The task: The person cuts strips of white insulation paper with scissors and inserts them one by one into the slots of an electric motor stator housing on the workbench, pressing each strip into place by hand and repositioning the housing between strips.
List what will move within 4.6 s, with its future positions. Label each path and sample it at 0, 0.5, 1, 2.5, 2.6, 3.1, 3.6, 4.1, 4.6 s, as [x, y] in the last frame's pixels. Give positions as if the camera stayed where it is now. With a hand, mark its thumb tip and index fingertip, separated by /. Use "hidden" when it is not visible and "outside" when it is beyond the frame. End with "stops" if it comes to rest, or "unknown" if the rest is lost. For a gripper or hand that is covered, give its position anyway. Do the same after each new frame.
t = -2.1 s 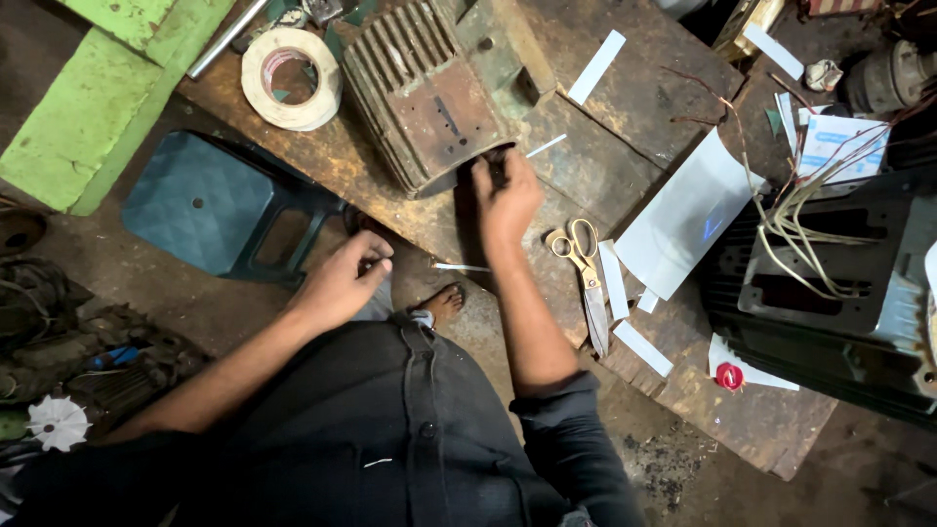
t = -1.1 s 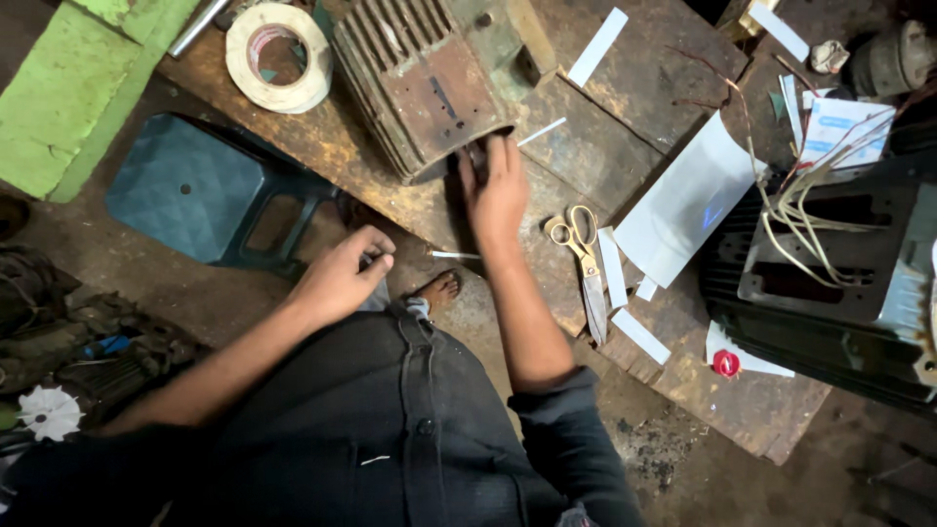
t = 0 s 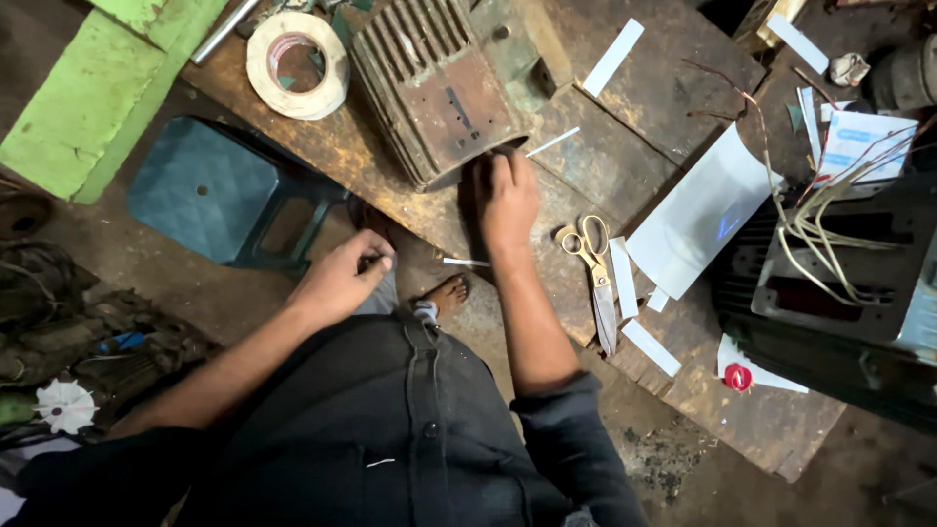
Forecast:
ribbed metal motor stator housing: [442, 83] [442, 83] [456, 84] [518, 130] [516, 127] [504, 115] [515, 123] [506, 126] [486, 116]
left hand: [387, 261]/[384, 252] [383, 189]/[376, 173] [407, 105]/[370, 11] [422, 80]/[432, 89] [423, 77]/[433, 88] [415, 55]/[428, 73] [436, 89]/[449, 93] [446, 94]/[438, 107] [424, 76]/[430, 85]
right hand: [481, 167]/[493, 156] [482, 170]/[492, 153] [515, 170]/[517, 162] [554, 186]/[562, 174] [549, 191]/[554, 175] [551, 178]/[550, 162] stops

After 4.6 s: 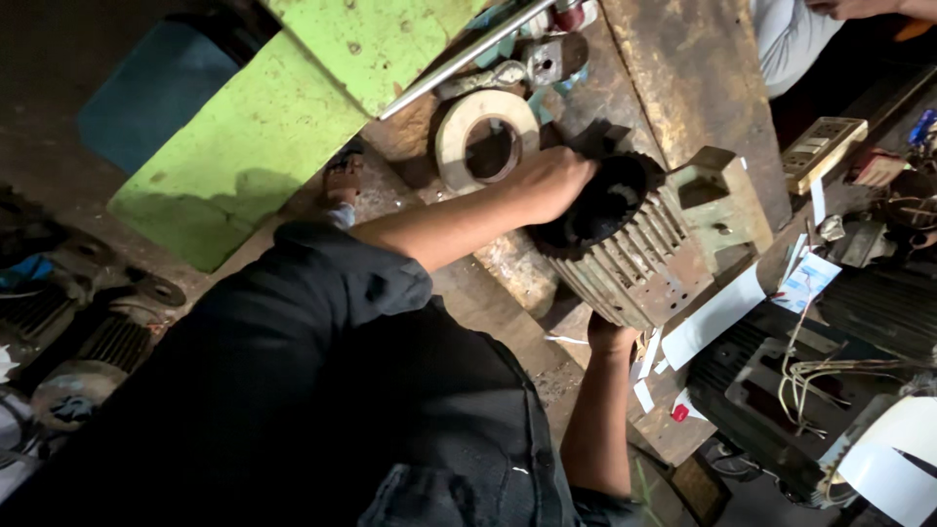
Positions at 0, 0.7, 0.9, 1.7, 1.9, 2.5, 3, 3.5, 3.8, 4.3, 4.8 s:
ribbed metal motor stator housing: [627, 243] [618, 241] [602, 240] [629, 256] stops
white insulation paper strip: [650, 353] [650, 353] [650, 353] [630, 343] [666, 362] [645, 450] [670, 464] [635, 449] [622, 444] [623, 419] [620, 435]
left hand: [577, 175]/[575, 179] [543, 165]/[542, 161] [559, 145]/[562, 148] [434, 256]/[435, 237] [513, 345]/[513, 330] [626, 429]/[641, 407] [649, 431]/[658, 425] [674, 433]/[675, 416] [666, 431]/[659, 411] [611, 423]/[637, 400] [620, 417]/[625, 408]
right hand: [647, 295]/[635, 262] [595, 276]/[595, 262] [578, 277]/[570, 259] [627, 344]/[640, 347] [654, 361]/[659, 367] [654, 448]/[670, 442] [661, 474]/[679, 473] [666, 421]/[671, 413] [642, 416]/[651, 410] [613, 409]/[623, 401] [621, 438]/[633, 434]

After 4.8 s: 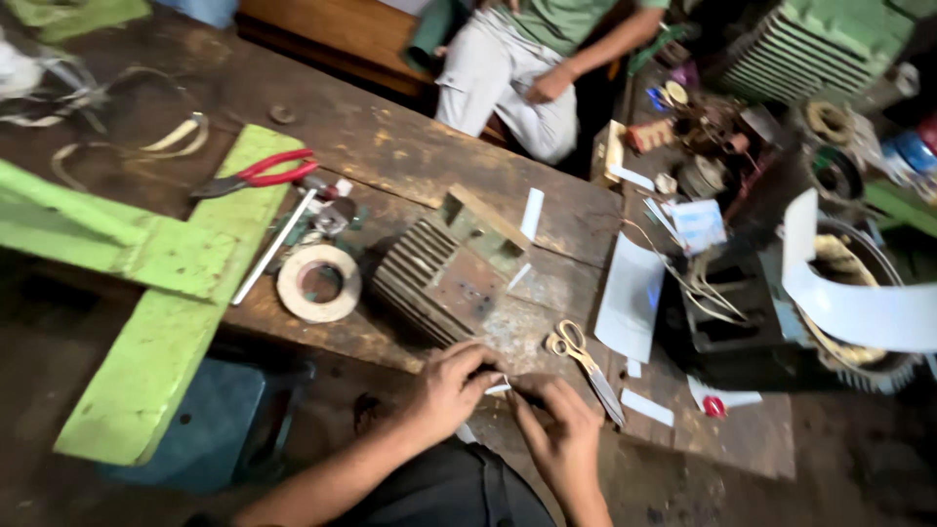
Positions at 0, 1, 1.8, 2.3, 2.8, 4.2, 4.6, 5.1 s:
gold-handled scissors: [586, 363] [586, 363] [580, 361] [556, 387] [557, 393] [570, 377] [549, 383] [550, 381]
white insulation paper strip: [495, 389] [487, 388] [509, 330] [510, 338] [510, 341] [508, 324] [504, 338] [504, 338]
left hand: [497, 379]/[495, 370] [495, 376]/[487, 363] [532, 363]/[537, 358] [515, 384]/[524, 363] [513, 391]/[523, 370] [534, 360]/[535, 355] [503, 385]/[518, 362] [506, 388]/[515, 370]
right hand: [516, 398]/[521, 388] [514, 383]/[516, 371] [573, 369]/[592, 345] [541, 370]/[545, 360] [539, 375]/[543, 364] [555, 369]/[569, 361] [533, 372]/[540, 366] [537, 366]/[539, 359]

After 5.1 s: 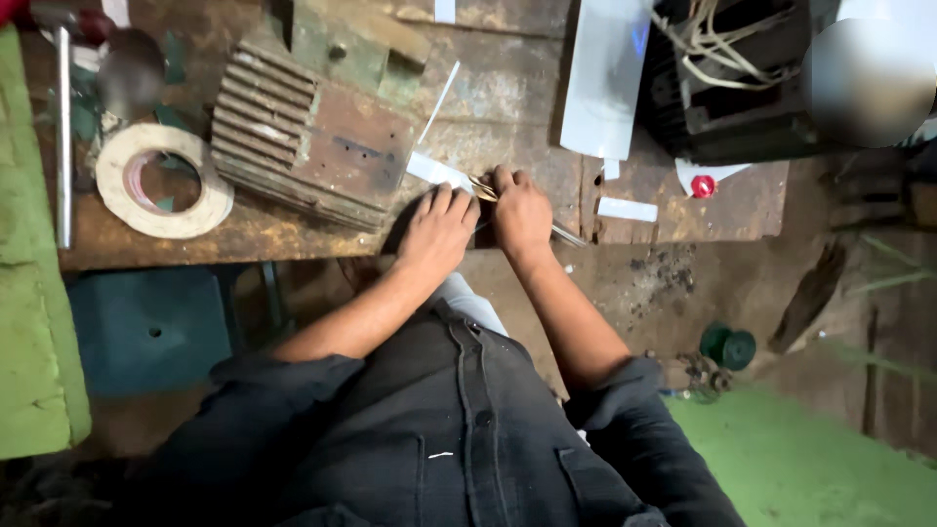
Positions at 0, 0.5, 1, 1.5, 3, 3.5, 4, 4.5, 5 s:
ribbed metal motor stator housing: [315, 122] [315, 122] [315, 122] [315, 122] outside outside [377, 78] [381, 94] [371, 95]
gold-handled scissors: [512, 205] [583, 174] [608, 175] stops
white insulation paper strip: [442, 174] [437, 170] [504, 176] [518, 158] [547, 132] [591, 203] [563, 192] [472, 167] [427, 163]
left hand: [462, 227]/[469, 203] [486, 200]/[494, 185] [480, 167]/[476, 150] [335, 164]/[321, 164] outside outside outside [303, 15]/outside [291, 21]/[269, 8]
right hand: [494, 190]/[496, 180] [558, 168]/[583, 151] [498, 194]/[501, 153] [506, 173]/[517, 142] [538, 143]/[549, 111] [582, 202]/[600, 186] [553, 196]/[565, 177] [466, 172]/[467, 156] [415, 168]/[408, 157]

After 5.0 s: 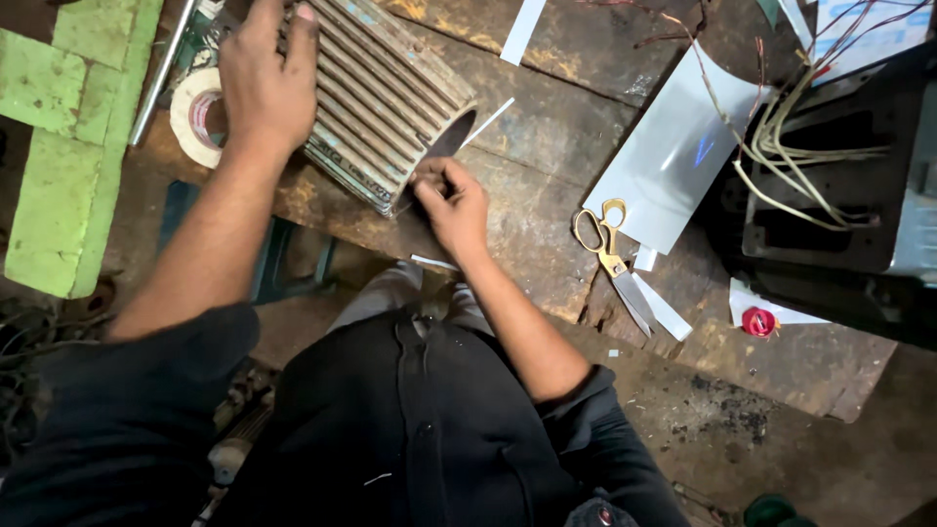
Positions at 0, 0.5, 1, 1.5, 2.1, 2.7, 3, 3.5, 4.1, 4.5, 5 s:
ribbed metal motor stator housing: [378, 100] [378, 101] [378, 99] [369, 99] [372, 95] [371, 96] [370, 99] [354, 98] [366, 102] stops
white insulation paper strip: [662, 307] [662, 307] [662, 307] [662, 307] [662, 307] [662, 307] [662, 307] [676, 328] [671, 283] [523, 282] [451, 280]
left hand: [306, 11]/outside [304, 11]/[297, 0] [302, 15]/outside [271, 39]/[281, 41] [271, 38]/[283, 35] [274, 38]/[291, 62] [271, 40]/[288, 53] [259, 47]/[274, 89] [317, 111]/[282, 74] [518, 278]/[522, 262] [449, 260]/[456, 253]
right hand: [421, 185]/[419, 172] [424, 192]/[434, 181] [434, 196]/[433, 185] [418, 186]/[424, 179] [410, 177]/[436, 172] [408, 168]/[433, 164] [413, 180]/[432, 175] [629, 251]/[651, 258] [690, 300]/[699, 284] [549, 282]/[560, 274] [475, 288]/[492, 290]

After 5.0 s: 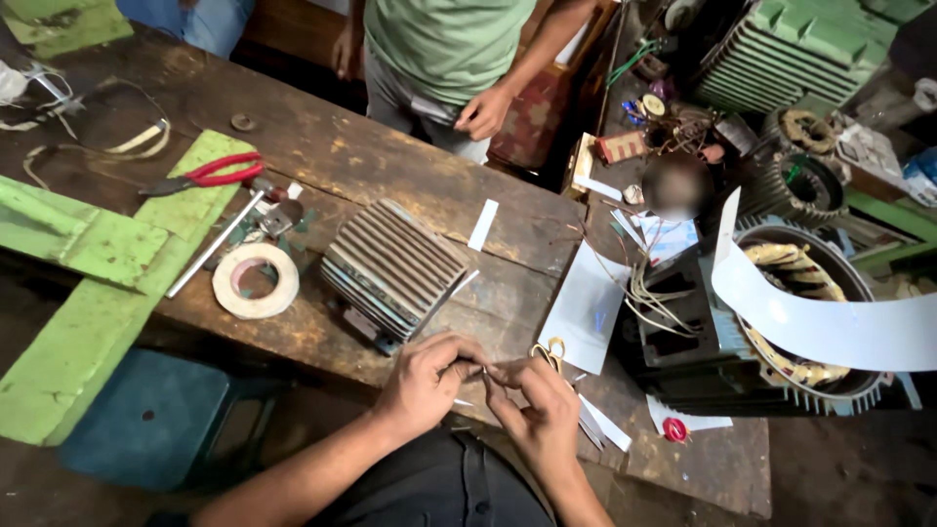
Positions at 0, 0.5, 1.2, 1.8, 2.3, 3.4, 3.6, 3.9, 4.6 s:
gold-handled scissors: [562, 378] [562, 378] [562, 378] [562, 378] [562, 378] [556, 384] [543, 384] [505, 399] [510, 404]
white insulation paper strip: [482, 370] [455, 381] [423, 385] [415, 390] [415, 417] [454, 348] stops
left hand: [470, 365]/[477, 358] [452, 376]/[445, 366] [412, 385]/[403, 354] [411, 387]/[416, 379] [437, 379]/[435, 370] [475, 391]/[477, 385] [456, 404]/[467, 379] [462, 397]/[474, 375] [463, 398]/[470, 380]
right hand: [491, 383]/[504, 381] [476, 390]/[481, 381] [466, 398]/[471, 380] [432, 412]/[440, 398] [464, 391]/[467, 382] [551, 383]/[569, 371] [533, 381]/[546, 367] [494, 399]/[504, 384] [501, 401]/[502, 379]

